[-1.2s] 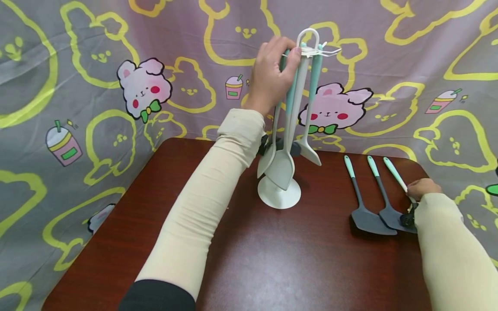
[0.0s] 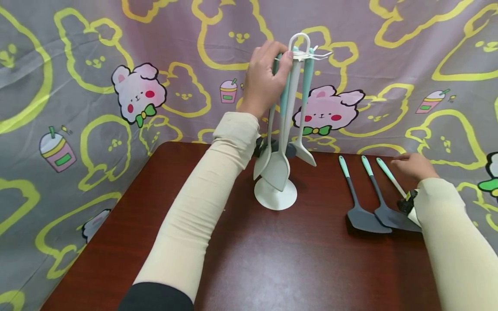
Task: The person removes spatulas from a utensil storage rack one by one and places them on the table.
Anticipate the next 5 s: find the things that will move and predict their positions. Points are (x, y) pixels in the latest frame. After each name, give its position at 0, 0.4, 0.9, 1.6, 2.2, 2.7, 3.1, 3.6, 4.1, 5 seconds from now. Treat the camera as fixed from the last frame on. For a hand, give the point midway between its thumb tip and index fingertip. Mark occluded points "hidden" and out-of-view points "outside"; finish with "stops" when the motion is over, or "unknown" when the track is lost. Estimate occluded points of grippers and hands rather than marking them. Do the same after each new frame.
white square spatula with mint handle: (303, 124) (303, 124) (303, 124) (303, 124) (303, 124) (303, 124) (303, 124) (303, 124) (301, 122) (317, 112)
right hand: (395, 158) (384, 146) (371, 142) (341, 147) (323, 140) (312, 130) (310, 116) (307, 105) (303, 109) (315, 109)

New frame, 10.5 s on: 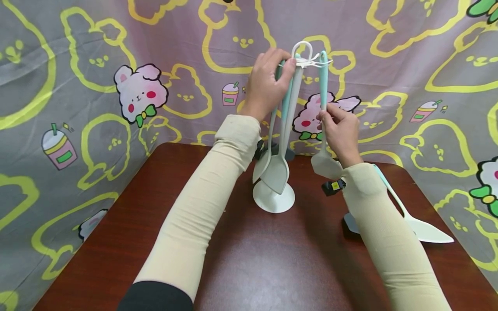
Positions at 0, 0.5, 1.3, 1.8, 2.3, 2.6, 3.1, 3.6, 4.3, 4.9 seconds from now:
white square spatula with mint handle: (324, 112) (326, 117) (325, 127) (320, 137) (320, 148) (320, 156) (319, 167) (320, 177) (321, 181) (324, 188)
right hand: (320, 108) (322, 111) (325, 119) (320, 128) (321, 141) (320, 147) (317, 158) (319, 166) (320, 170) (323, 177)

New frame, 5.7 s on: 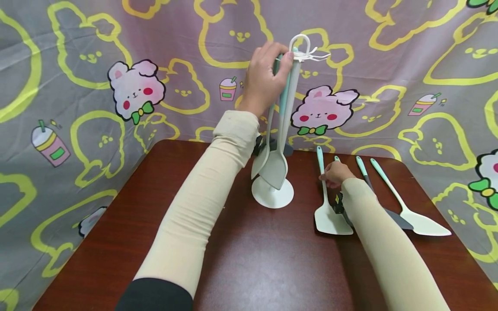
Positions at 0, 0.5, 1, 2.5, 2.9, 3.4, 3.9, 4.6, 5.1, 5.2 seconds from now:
left hand: (290, 55) (291, 55) (292, 55) (288, 51) (262, 77) (244, 117) (240, 131) (248, 138) (256, 140) (256, 140)
right hand: (322, 180) (325, 183) (325, 184) (330, 165) (333, 145) (334, 95) (301, 62) (301, 60) (307, 59) (307, 59)

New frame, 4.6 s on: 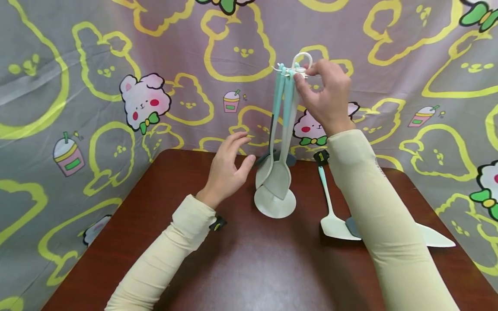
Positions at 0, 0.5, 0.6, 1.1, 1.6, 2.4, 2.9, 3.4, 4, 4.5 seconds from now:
left hand: (252, 147) (259, 149) (259, 148) (258, 145) (254, 135) (261, 117) (265, 113) (270, 111) (274, 110) (272, 114)

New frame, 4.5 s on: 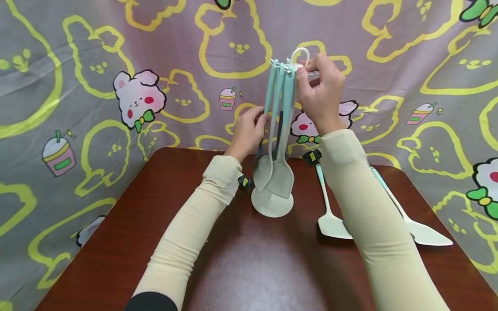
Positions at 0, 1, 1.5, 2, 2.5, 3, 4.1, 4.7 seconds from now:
dark gray spatula with mint handle: (265, 113) (262, 112) (260, 112) (260, 112) (259, 111) (259, 110) (258, 108) (253, 108)
left hand: (268, 111) (264, 112) (263, 111) (262, 111) (262, 111) (261, 112) (259, 111) (254, 111)

